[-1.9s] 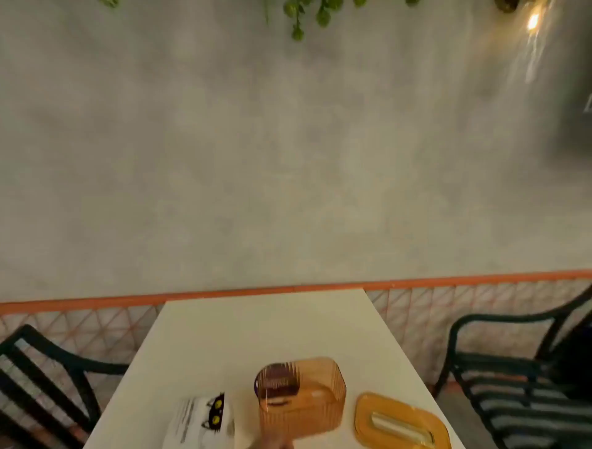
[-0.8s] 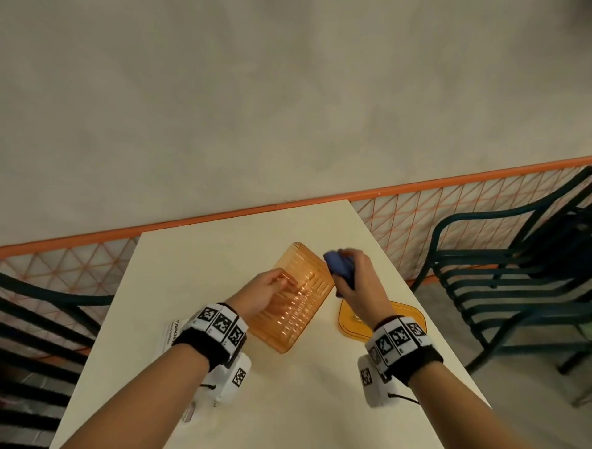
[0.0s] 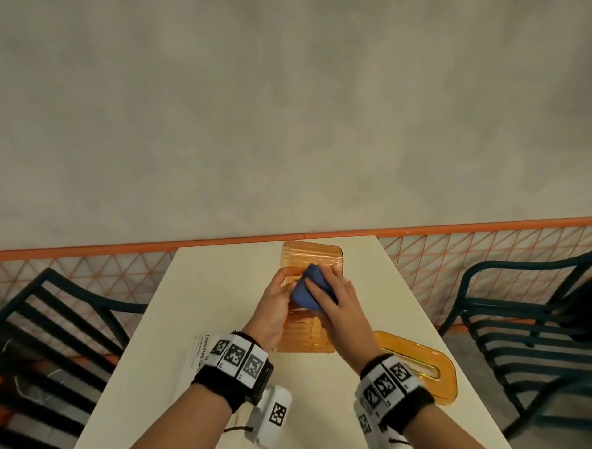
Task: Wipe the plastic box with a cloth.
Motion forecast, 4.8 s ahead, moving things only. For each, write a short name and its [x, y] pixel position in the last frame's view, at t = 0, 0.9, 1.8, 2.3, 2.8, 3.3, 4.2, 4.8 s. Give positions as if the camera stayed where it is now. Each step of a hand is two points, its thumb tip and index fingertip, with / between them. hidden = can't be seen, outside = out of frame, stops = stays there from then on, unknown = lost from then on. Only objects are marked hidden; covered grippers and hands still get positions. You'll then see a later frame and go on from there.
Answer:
orange ribbed plastic box: [310, 296] [289, 312] [268, 315] [273, 302] [283, 307] [291, 311] [287, 328] [283, 318]
blue cloth: [311, 288] [281, 261] [250, 327] [240, 298] [262, 296] [264, 269] [251, 299] [261, 276]
left hand: [299, 281]/[310, 269] [267, 269]/[298, 275] [241, 276]/[283, 287] [248, 285]/[276, 279] [268, 290]/[289, 293] [263, 283]/[281, 274] [261, 277]/[284, 284] [277, 299]/[291, 287]
right hand: [312, 307]/[306, 276] [288, 264]/[276, 250] [284, 336]/[263, 315] [273, 304]/[261, 282] [286, 301]/[274, 275] [289, 279]/[277, 256] [280, 300]/[265, 278] [285, 271]/[273, 255]

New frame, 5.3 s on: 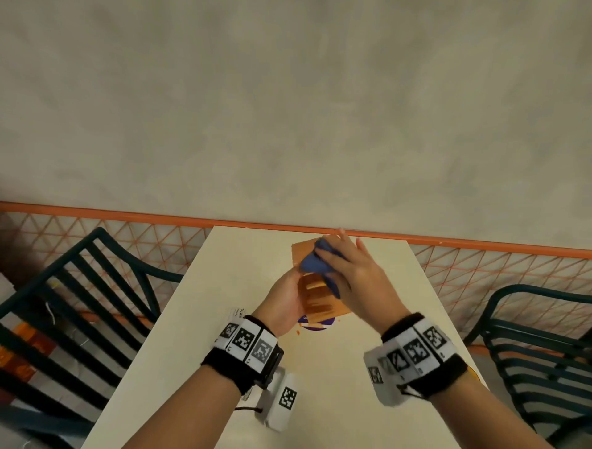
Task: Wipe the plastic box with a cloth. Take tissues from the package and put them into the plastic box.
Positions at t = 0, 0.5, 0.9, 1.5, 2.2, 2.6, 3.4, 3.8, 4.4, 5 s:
orange ribbed plastic box: [319, 282] [329, 285] [321, 280] [338, 316] [331, 338] [330, 338] [333, 336] [333, 336] [333, 336] [327, 339]
blue cloth: [320, 261] [326, 266] [323, 270] [393, 357] [396, 392] [395, 401] stops
plastic tissue package with cat print: [237, 318] [237, 318] [237, 318] [237, 318] [237, 318] [260, 349] [187, 364] [198, 352] [191, 355] [191, 355]
left hand: [309, 262]/[329, 267] [313, 270]/[333, 273] [315, 280]/[328, 281] [308, 330]/[307, 337] [299, 351]/[304, 346] [282, 385]/[271, 329] [177, 387]/[183, 379] [178, 351]/[185, 354] [152, 377]/[149, 345] [266, 351]/[248, 338]
right hand: [328, 278]/[318, 253] [324, 268]/[314, 259] [323, 275]/[312, 255] [389, 351]/[377, 353] [380, 421]/[379, 378] [338, 343]/[327, 337] [283, 363]/[280, 369] [280, 364]/[278, 368] [290, 364]/[279, 364] [352, 327]/[353, 310]

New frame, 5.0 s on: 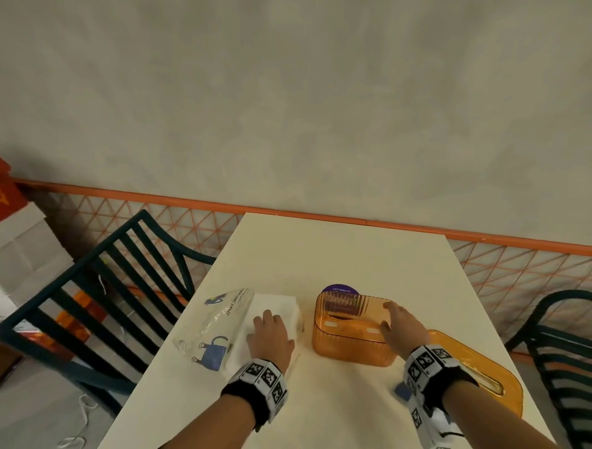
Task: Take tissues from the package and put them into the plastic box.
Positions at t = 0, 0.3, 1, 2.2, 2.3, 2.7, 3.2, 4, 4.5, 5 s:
orange ribbed plastic box: [354, 329] [357, 329] [355, 336] [356, 343] [356, 343] [356, 343] [356, 343] [355, 334] [356, 332] [359, 330]
white tissue stack: hidden hidden [291, 304] [343, 296] [360, 292] [383, 294] [387, 291] [357, 317] stops
left hand: [292, 334]/[275, 320] [281, 325]/[272, 321] [257, 310]/[261, 304] [304, 291]/[294, 267] [318, 290]/[312, 266] [327, 306]/[324, 282] [327, 295]/[327, 288] [281, 324]/[268, 321] [280, 327]/[268, 321] [272, 327]/[271, 322]
right hand: [381, 319]/[383, 301] [400, 330]/[403, 322] [395, 319]/[404, 306] [382, 289]/[391, 268] [394, 296]/[402, 276] [389, 320]/[390, 295] [393, 308]/[384, 296] [401, 325]/[395, 324] stops

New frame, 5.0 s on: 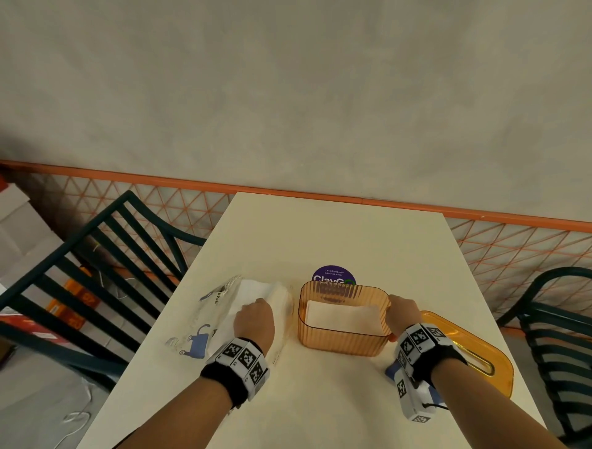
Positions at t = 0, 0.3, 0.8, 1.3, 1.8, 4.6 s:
white tissue stack: [254, 301] [251, 285] [275, 293] [264, 233] [277, 244] [356, 291]
left hand: [260, 312]/[259, 307] [244, 287]/[246, 290] [286, 307]/[292, 283] [226, 221]/[250, 220] [272, 245]/[269, 225] [326, 314]/[331, 297]
right hand: [391, 310]/[386, 310] [381, 298]/[391, 281] [302, 249]/[320, 234] [337, 240]/[340, 209] [341, 239]/[339, 235] [363, 312]/[350, 300]

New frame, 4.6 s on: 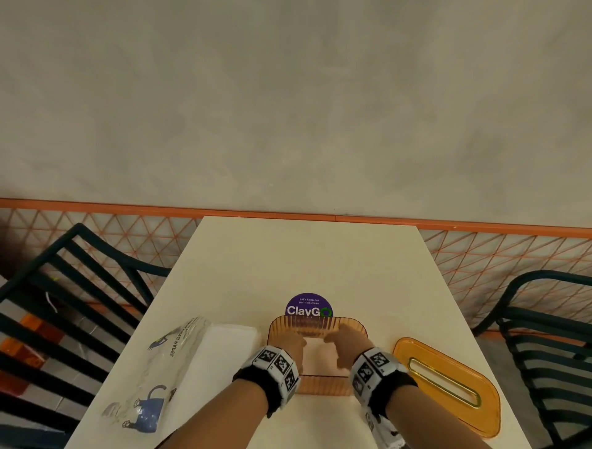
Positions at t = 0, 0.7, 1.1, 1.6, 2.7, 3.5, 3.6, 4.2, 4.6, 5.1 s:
orange ribbed plastic box: [318, 356] [316, 361] [314, 364] [314, 374] stops
white tissue stack: [319, 356] [294, 416] [294, 416] [294, 416] [294, 416] [294, 416] [294, 416] hidden hidden hidden
white tissue stack: hidden hidden [189, 409] outside hidden hidden hidden [321, 368] [319, 360] outside
left hand: [300, 355]/[305, 333] [218, 362]/[190, 356] [218, 363]/[198, 349] [222, 339]/[224, 321] [262, 322]/[277, 304] [262, 301]/[270, 286] [272, 299]/[277, 287] [284, 330]/[287, 311] [305, 346]/[304, 346] [218, 359]/[187, 355]
right hand: [340, 349]/[326, 335] [365, 338]/[363, 333] [365, 341]/[363, 333] [347, 308]/[355, 289] [315, 278]/[288, 302] [337, 289]/[337, 278] [331, 299]/[325, 291] [355, 344]/[357, 323] [342, 358]/[342, 347] [359, 340]/[372, 313]

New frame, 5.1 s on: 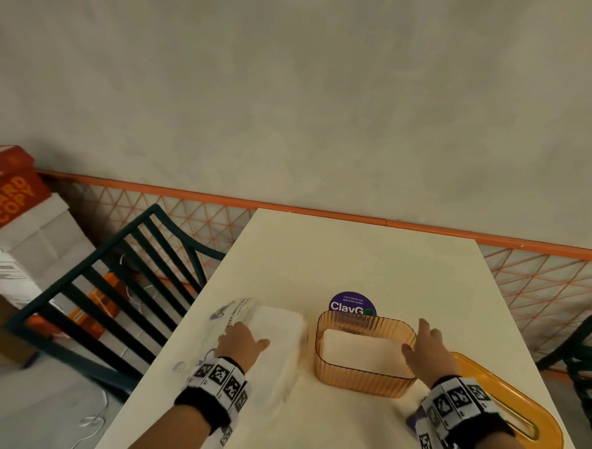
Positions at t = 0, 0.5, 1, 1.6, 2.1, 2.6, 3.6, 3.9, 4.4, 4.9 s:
white tissue stack: hidden [271, 344] [265, 340] [268, 325] [262, 320] [266, 302] [256, 333] [257, 333] [327, 317] [368, 349]
left hand: [267, 336]/[239, 328] [264, 345]/[235, 325] [266, 339]/[261, 324] [265, 313]/[273, 294] [252, 314]/[261, 298] [230, 288]/[225, 282] [233, 343]/[205, 311] [227, 350]/[210, 308] [293, 311]/[274, 273] [335, 332]/[339, 289]
right hand: [405, 343]/[420, 319] [403, 355]/[419, 329] [392, 344]/[416, 316] [282, 289]/[291, 274] [291, 274]/[277, 286] [282, 292]/[286, 272] [295, 346]/[289, 321] [293, 350]/[288, 324] [361, 309]/[360, 300] [404, 342]/[405, 330]

